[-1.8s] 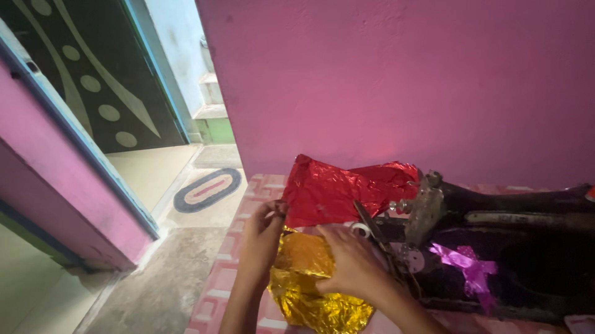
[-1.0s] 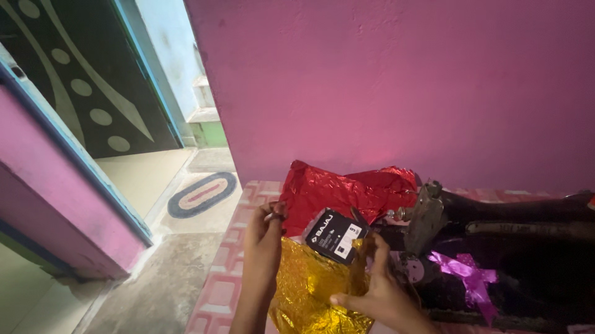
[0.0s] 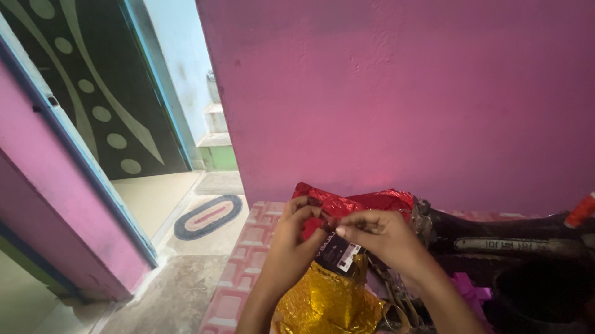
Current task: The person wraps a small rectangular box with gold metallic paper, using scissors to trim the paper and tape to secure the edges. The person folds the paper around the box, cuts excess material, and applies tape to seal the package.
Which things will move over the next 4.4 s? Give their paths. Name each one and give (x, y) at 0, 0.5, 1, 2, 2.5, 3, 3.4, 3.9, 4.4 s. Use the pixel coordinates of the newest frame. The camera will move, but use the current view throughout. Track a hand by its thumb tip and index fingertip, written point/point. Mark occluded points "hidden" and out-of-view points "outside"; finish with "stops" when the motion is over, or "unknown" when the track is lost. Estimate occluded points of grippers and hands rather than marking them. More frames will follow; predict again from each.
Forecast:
left hand: (324, 228)/(323, 218) (323, 229)/(323, 219) (289, 236)/(297, 230) (351, 290)/(322, 249) (356, 286)/(314, 247) (313, 268)/(285, 227) (315, 259)/(295, 231) (302, 254)/(294, 233) (318, 256)/(317, 254)
right hand: (341, 232)/(337, 225) (341, 234)/(338, 229) (339, 231)/(334, 229) (334, 236)/(332, 228) (334, 241)/(329, 233) (335, 241)/(333, 237) (333, 237)/(327, 234) (337, 244)/(333, 243) (337, 245)/(332, 242)

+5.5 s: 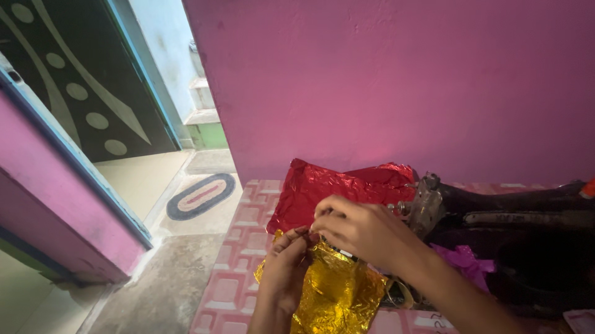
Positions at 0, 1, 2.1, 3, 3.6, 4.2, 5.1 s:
small black box partly wrapped in gold foil: (339, 262) (337, 259) (343, 257) (341, 251) (343, 251) (342, 255) (346, 249)
left hand: (305, 238)/(306, 229) (302, 239)/(305, 232) (306, 241)/(308, 239) (311, 235)/(302, 230) (313, 236)/(309, 223) (321, 236)/(325, 222) (367, 251)/(328, 210)
right hand: (324, 237)/(322, 229) (338, 239)/(321, 240) (361, 235)/(333, 238) (366, 241)/(335, 224) (376, 237)/(360, 217) (378, 266)/(371, 239) (385, 234)/(367, 223)

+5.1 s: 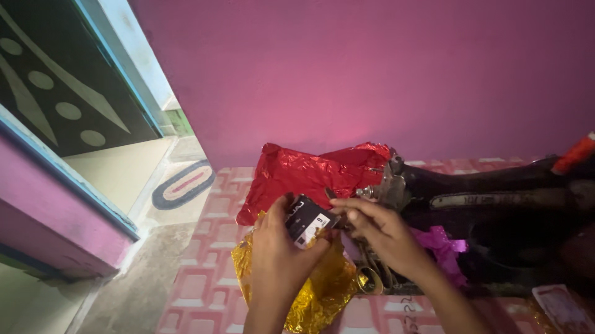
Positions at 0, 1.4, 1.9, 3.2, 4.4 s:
small black box partly wrapped in gold foil: (310, 234) (319, 236) (328, 197) (300, 207) (300, 207)
large gold foil sheet: (297, 280) (278, 264) (282, 287) (268, 289) (321, 260)
white and red gift tag: (561, 307) (561, 307) (561, 307) (561, 307) (543, 290)
left hand: (331, 234)/(289, 194) (268, 270)/(232, 254) (235, 278)/(215, 253) (288, 266)/(266, 241) outside/(411, 311)
right hand: (351, 215)/(334, 205) (297, 287)/(356, 224) (315, 235)/(346, 182) (339, 261)/(345, 229) (527, 307)/(548, 295)

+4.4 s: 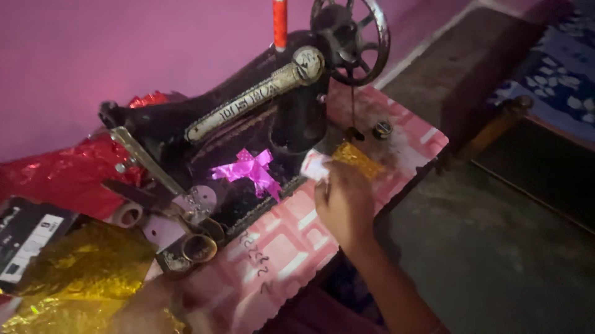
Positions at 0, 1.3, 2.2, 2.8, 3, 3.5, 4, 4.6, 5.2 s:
small gold foil square: (355, 161) (355, 161) (355, 161) (355, 161) (339, 162) (341, 163) (287, 173) (232, 202) (136, 226)
white and red gift tag: (316, 167) (285, 189) (348, 162) (372, 168) (370, 172) (365, 164) (316, 179) (304, 175) (304, 175)
pink ribbon bow: (249, 171) (279, 168) (271, 169) (251, 169) stops
left hand: (235, 295)/(220, 272) (275, 192)/(272, 181) (261, 193)/(259, 171) (315, 201)/(321, 172) (339, 197)/(339, 179) (339, 188)/(340, 187) (270, 186)/(263, 179) (204, 233)/(197, 222) (112, 301)/(94, 281)
right hand: (321, 184)/(327, 166) (302, 190)/(307, 183) (362, 161)/(367, 150) (379, 164)/(375, 151) (378, 163)/(371, 154) (373, 159)/(371, 144) (329, 167)/(331, 159) (267, 178)/(252, 188) (132, 244)/(128, 220)

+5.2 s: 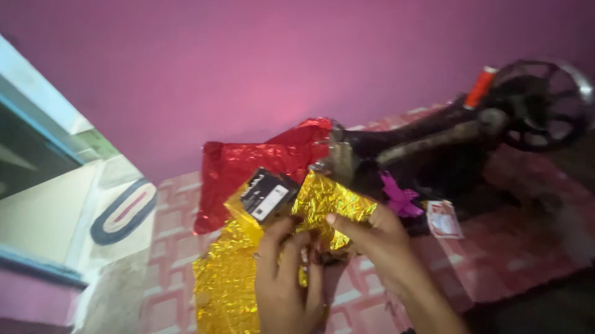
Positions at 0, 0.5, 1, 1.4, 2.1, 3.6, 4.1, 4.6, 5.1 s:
small gold foil square: (333, 210) (257, 189) (253, 171) (236, 177) (235, 201) (245, 187) stops
left hand: (312, 255)/(310, 236) (253, 214)/(251, 194) (245, 195)/(233, 181) (227, 191)/(217, 177) (238, 221)/(229, 203) (243, 222)/(228, 202) (255, 230)/(241, 211) (259, 232)/(237, 207) (286, 240)/(253, 203)
right hand: (332, 221)/(325, 203) (269, 202)/(264, 193) (281, 168)/(282, 174) (299, 159)/(292, 159) (312, 189)/(304, 184) (302, 158)/(282, 171) (297, 161)/(280, 172) (308, 169)/(296, 169) (329, 213)/(325, 206)

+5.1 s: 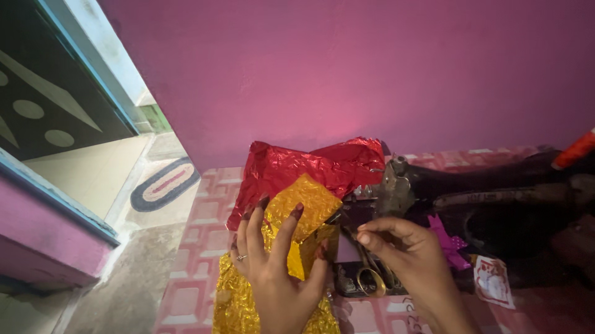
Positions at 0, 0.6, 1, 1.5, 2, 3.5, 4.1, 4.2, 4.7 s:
small black box partly wrapped in gold foil: (307, 237) (307, 237) (307, 230) (307, 230) (306, 230) (305, 228) (310, 224) (310, 231) (319, 237)
small gold foil square: (303, 207) (303, 205) (304, 202) (304, 202) (305, 202) (301, 204) (298, 203) (299, 209) (311, 228)
left hand: (318, 257)/(296, 212) (319, 248)/(298, 205) (314, 241)/(305, 211) (304, 239)/(306, 219) (302, 237)/(307, 215) (304, 246)/(308, 221) (319, 250)/(279, 190) (318, 259)/(307, 207) (324, 277)/(326, 238)
right hand: (366, 239)/(363, 230) (365, 239)/(361, 224) (364, 214)/(354, 210) (342, 229)/(337, 211) (342, 225)/(338, 214) (329, 243)/(326, 235) (362, 234)/(356, 223) (361, 231)/(359, 213) (366, 235)/(360, 221)

